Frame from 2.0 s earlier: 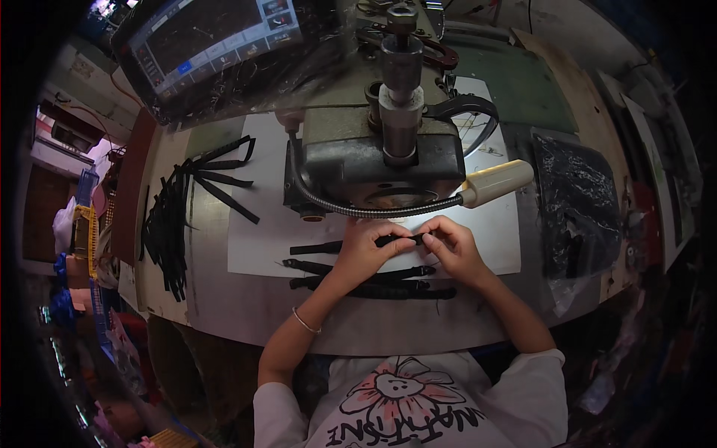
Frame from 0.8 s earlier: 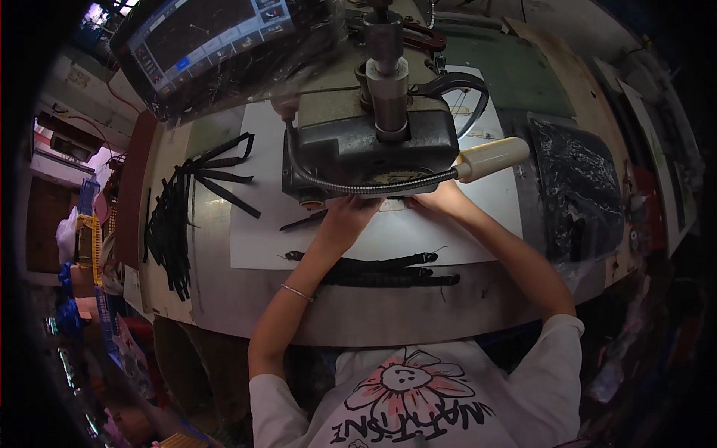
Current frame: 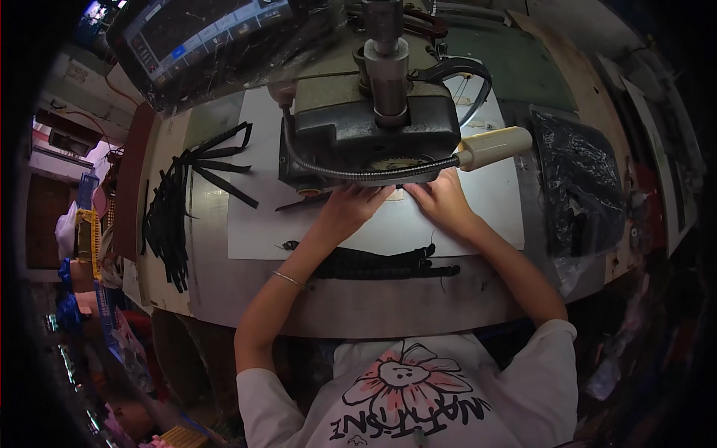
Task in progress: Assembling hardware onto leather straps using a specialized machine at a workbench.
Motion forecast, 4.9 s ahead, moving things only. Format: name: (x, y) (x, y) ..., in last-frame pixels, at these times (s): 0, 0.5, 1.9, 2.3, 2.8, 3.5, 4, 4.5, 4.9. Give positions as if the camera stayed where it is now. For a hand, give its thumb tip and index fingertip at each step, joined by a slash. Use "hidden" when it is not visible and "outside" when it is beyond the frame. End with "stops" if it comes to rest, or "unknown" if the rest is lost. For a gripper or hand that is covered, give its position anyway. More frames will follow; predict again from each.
black leather strap: (334, 196) (336, 193) (337, 196) (336, 191) (343, 192) (344, 180) (352, 250) (366, 222) (363, 222)
left hand: (373, 200)/(388, 185) (371, 205)/(400, 189) (365, 211)/(386, 192) (370, 212)/(386, 188) (396, 217)/(411, 208) (366, 253)/(375, 244) (346, 241)/(344, 231) (346, 213)/(331, 208) (391, 214)/(383, 217)
right hand: (410, 186)/(414, 180) (423, 175)/(420, 165) (418, 200)/(412, 187) (420, 199)/(414, 185) (418, 189)/(423, 188) (296, 180)/(291, 171) (361, 263)/(364, 250) (440, 147)/(440, 145) (431, 153)/(433, 147)

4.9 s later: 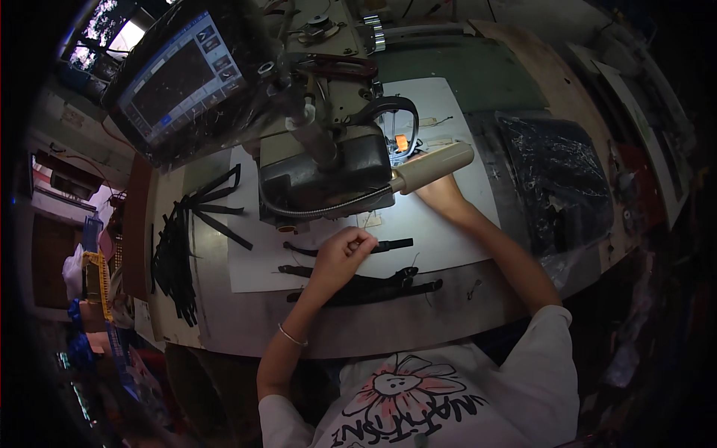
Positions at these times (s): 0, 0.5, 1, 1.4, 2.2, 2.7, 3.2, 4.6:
black leather strap: (347, 249) (347, 249) (343, 251) (338, 255) (332, 258) (331, 259) (330, 259) (322, 224)
small black buckle ring: hidden (396, 232) (414, 226) (401, 245) (397, 236) (394, 236) (394, 247) (378, 214)
left hand: (371, 239)/(366, 243) (388, 233)/(385, 240) (399, 243)/(392, 236) (397, 248)/(390, 243) (393, 246)/(387, 242) (392, 245)/(385, 242) (385, 254)/(383, 243) (359, 229)/(369, 213)
right hand: (405, 177)/(406, 171) (416, 224)/(410, 213) (420, 224)/(419, 228) (408, 250)/(408, 247) (403, 241)/(410, 241) (400, 241)/(403, 238) (396, 250)/(395, 243) (384, 206)/(389, 193)

